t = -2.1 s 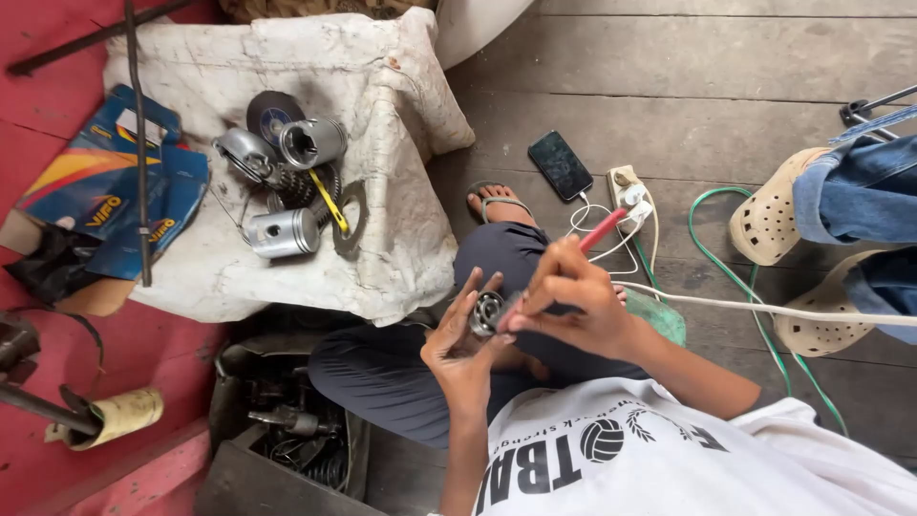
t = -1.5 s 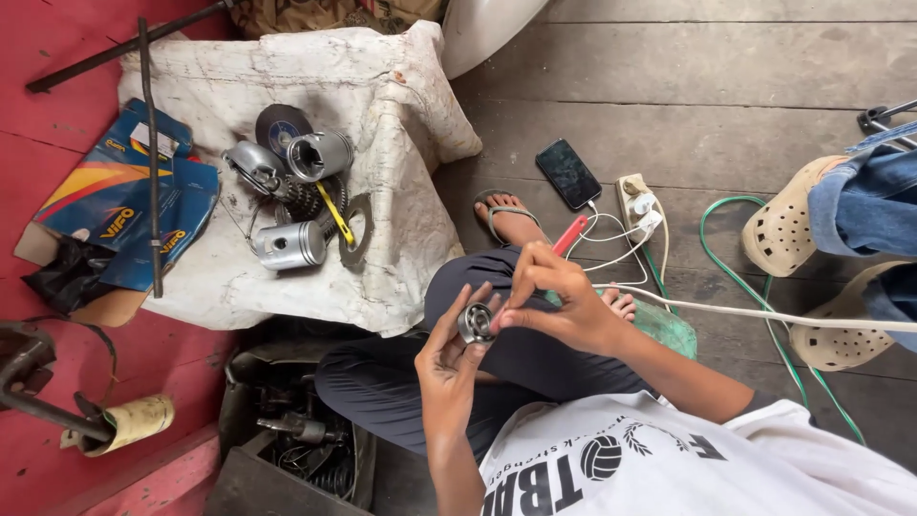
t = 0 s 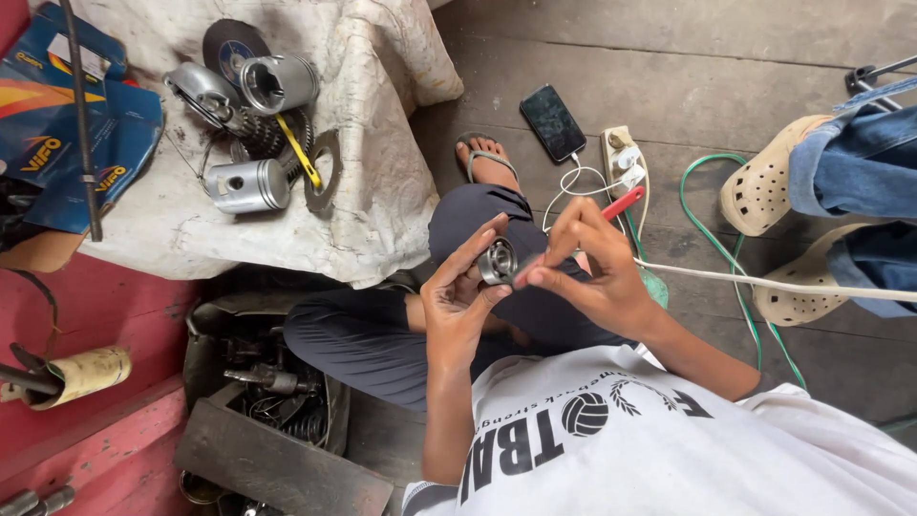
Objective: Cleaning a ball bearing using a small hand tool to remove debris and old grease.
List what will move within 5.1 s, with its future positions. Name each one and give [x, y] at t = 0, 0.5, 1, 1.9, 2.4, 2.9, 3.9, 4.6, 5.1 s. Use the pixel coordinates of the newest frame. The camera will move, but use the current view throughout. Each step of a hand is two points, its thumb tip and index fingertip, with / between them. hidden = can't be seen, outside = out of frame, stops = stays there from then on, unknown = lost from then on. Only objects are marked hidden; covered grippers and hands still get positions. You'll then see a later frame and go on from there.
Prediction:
steel ball bearing: [497, 261] [507, 256] [516, 251] [511, 256] [506, 263] [505, 264] [506, 256] [518, 262] [518, 247]
red-handled brush: [576, 235] [596, 212] [592, 219] [574, 217] [566, 229] [565, 221] [566, 224] [574, 204] [588, 221]
left hand: [515, 281]/[491, 227] [525, 276]/[501, 222] [532, 272]/[500, 215] [526, 280]/[503, 222] [528, 285]/[501, 230] [526, 288]/[497, 232] [528, 275]/[497, 220] [539, 279]/[511, 227] [539, 279]/[509, 216]
right hand: [521, 277]/[541, 272] [537, 236]/[556, 236] [548, 232]/[560, 237] [520, 256]/[538, 255] [525, 261]/[537, 260] [521, 257]/[547, 258] [531, 262]/[543, 251] [527, 238]/[547, 229] [546, 246]/[573, 247]

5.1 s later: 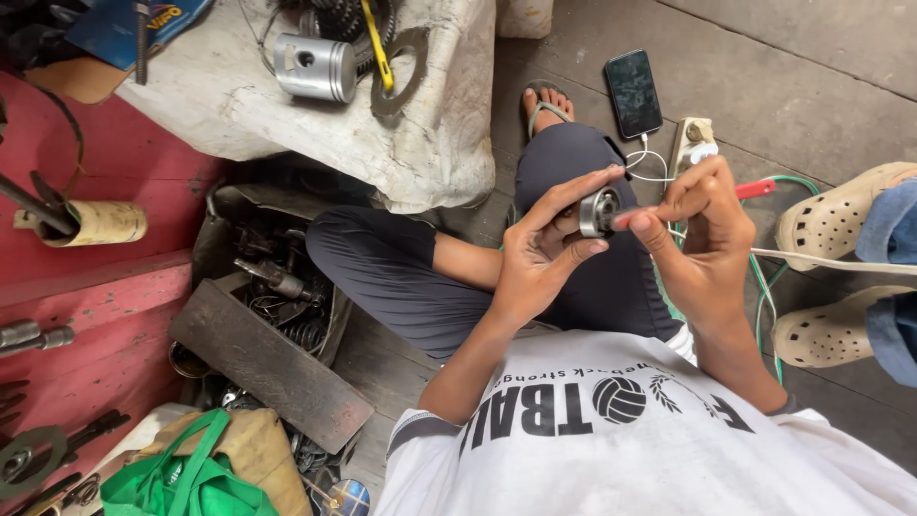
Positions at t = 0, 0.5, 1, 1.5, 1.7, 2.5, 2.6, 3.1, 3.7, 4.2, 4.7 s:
steel ball bearing: [600, 212] [584, 216] [540, 212] [500, 214] [481, 219] [521, 222] [519, 218] [516, 220] [517, 222] [522, 224] [510, 223]
red-handled brush: [688, 205] [681, 204] [628, 206] [573, 190] [559, 155] [602, 155] [600, 176] [589, 188] [584, 192] [591, 192] [580, 163]
left hand: [612, 252]/[603, 175] [594, 241]/[586, 178] [552, 238]/[538, 182] [517, 241]/[494, 193] [496, 237]/[477, 189] [534, 243]/[520, 186] [534, 240]/[517, 184] [529, 245]/[511, 189] [533, 256]/[509, 204] [539, 259]/[515, 201] [527, 253]/[502, 203]
right hand: [629, 219]/[660, 229] [618, 213]/[641, 225] [561, 233]/[587, 238] [513, 233]/[529, 232] [496, 183]/[519, 171] [550, 177]/[565, 172] [553, 187]/[565, 187] [542, 209]/[557, 203] [530, 219]/[547, 214] [543, 210]/[564, 209] [519, 191]/[541, 184]

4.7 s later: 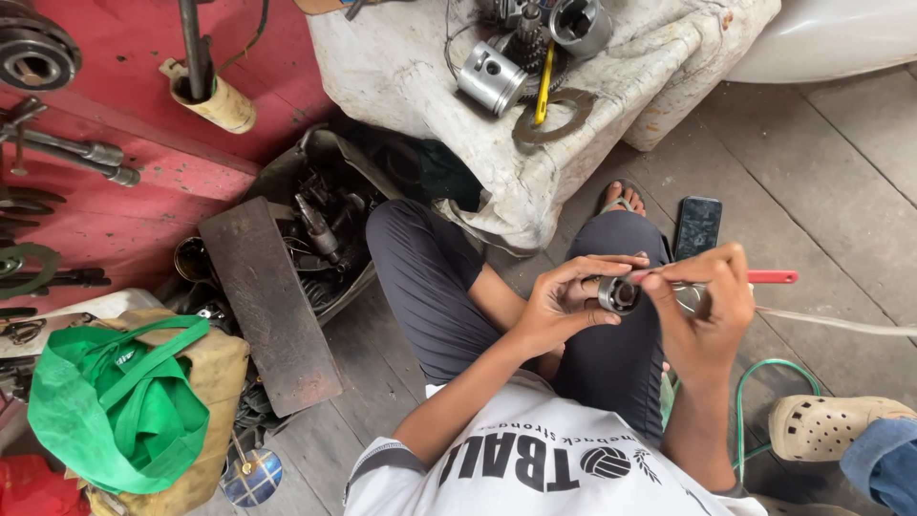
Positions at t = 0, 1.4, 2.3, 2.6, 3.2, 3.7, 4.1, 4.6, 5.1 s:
steel ball bearing: [618, 294] [635, 294] [631, 294] [634, 294] [636, 300] [638, 300] [629, 298] [631, 299] [638, 305]
red-handled brush: [709, 277] [711, 287] [703, 299] [705, 305] [733, 290] [723, 302] [734, 275] [719, 272] [733, 288]
left hand: [616, 325]/[624, 274] [638, 316]/[644, 265] [634, 318]/[641, 267] [636, 315]/[642, 267] [638, 322]/[643, 271] [639, 325]/[643, 275] [631, 323]/[636, 271] [637, 322]/[640, 269] [639, 328]/[650, 278]
right hand: [641, 272]/[664, 276] [661, 276]/[675, 280] [646, 291]/[656, 297] [639, 302]/[651, 311] [677, 276]/[684, 294] [672, 291]/[682, 307] [674, 263]/[692, 287] [652, 271]/[667, 287] [664, 273]/[683, 292]

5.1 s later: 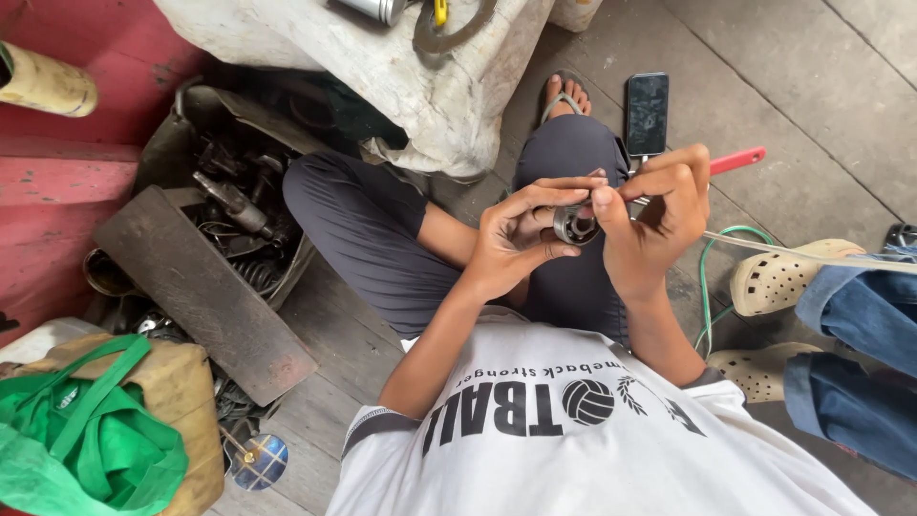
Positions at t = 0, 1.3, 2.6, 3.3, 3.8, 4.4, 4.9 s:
red-handled brush: [672, 182] [672, 216] [670, 190] [671, 214] [678, 212] [675, 223] [659, 191]
left hand: [582, 247]/[584, 189] [584, 244]/[583, 187] [586, 239]/[583, 184] [585, 242]/[580, 186] [581, 247]/[579, 187] [539, 242]/[573, 175] [563, 229]/[559, 171]
right hand: [595, 181]/[621, 197] [608, 208]/[630, 230] [594, 177]/[613, 200] [609, 200]/[626, 227] [623, 197]/[636, 219] [642, 232]/[650, 237] [611, 180]/[601, 206]

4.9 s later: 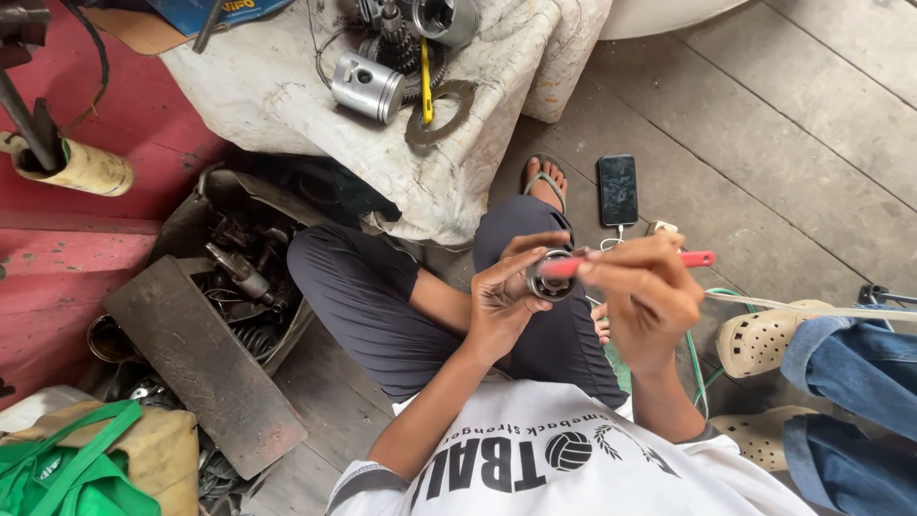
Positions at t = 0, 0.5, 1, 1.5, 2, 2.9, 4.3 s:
steel ball bearing: [553, 275] [559, 262] [571, 271] [576, 287] [579, 293] [595, 276] [590, 305]
red-handled brush: [628, 264] [644, 261] [640, 281] [665, 282] [680, 269] [681, 246] [703, 262]
left hand: [550, 296]/[544, 245] [563, 299]/[547, 220] [568, 305]/[564, 242] [571, 322]/[567, 259] [575, 328]/[575, 265] [600, 305]/[592, 254] [593, 344]/[595, 277]
right hand: [587, 254]/[579, 276] [607, 248]/[598, 264] [597, 284]/[594, 296] [605, 314]/[617, 299] [619, 294]/[631, 289] [653, 246]/[656, 262] [645, 273]/[658, 292]

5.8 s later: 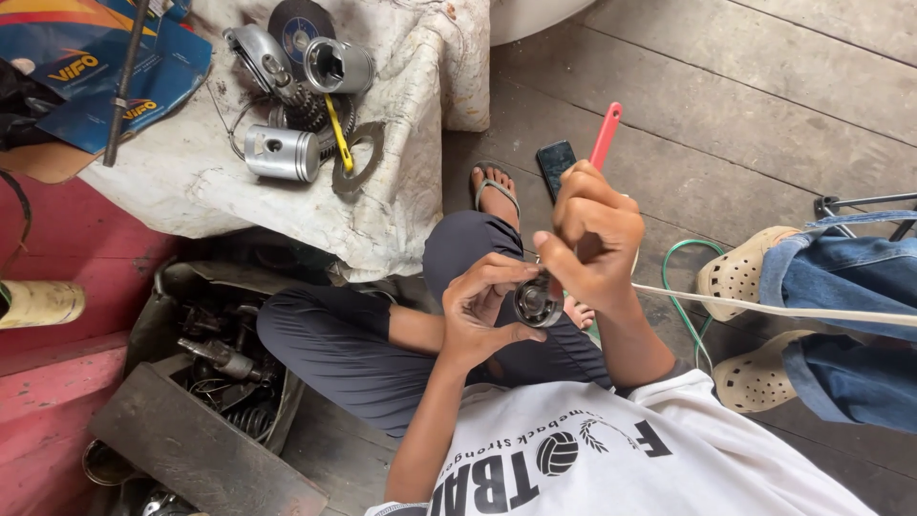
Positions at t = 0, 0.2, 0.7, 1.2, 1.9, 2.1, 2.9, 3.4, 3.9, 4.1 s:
steel ball bearing: [537, 302] [532, 302] [527, 295] [530, 304] [526, 306] [515, 302] [515, 334] [522, 339] [523, 333] [520, 329]
red-handled brush: [582, 205] [586, 223] [603, 217] [607, 218] [604, 217] [594, 228] [610, 267] [631, 270] [611, 279] [628, 260]
left hand: [550, 331]/[538, 268] [546, 330]/[533, 269] [539, 324]/[523, 262] [543, 329]/[530, 270] [524, 323]/[509, 270] [516, 324]/[497, 260] [525, 365]/[475, 300] [528, 373]/[490, 304] [530, 364]/[515, 295] [525, 359]/[512, 289]
right hand: [532, 228]/[572, 255] [530, 272]/[572, 299] [551, 247]/[586, 279] [549, 265]/[586, 290] [536, 275]/[574, 300] [531, 277]/[567, 306] [553, 324]/[577, 343] [576, 321]/[595, 343] [548, 333]/[571, 355] [564, 299]/[597, 324]

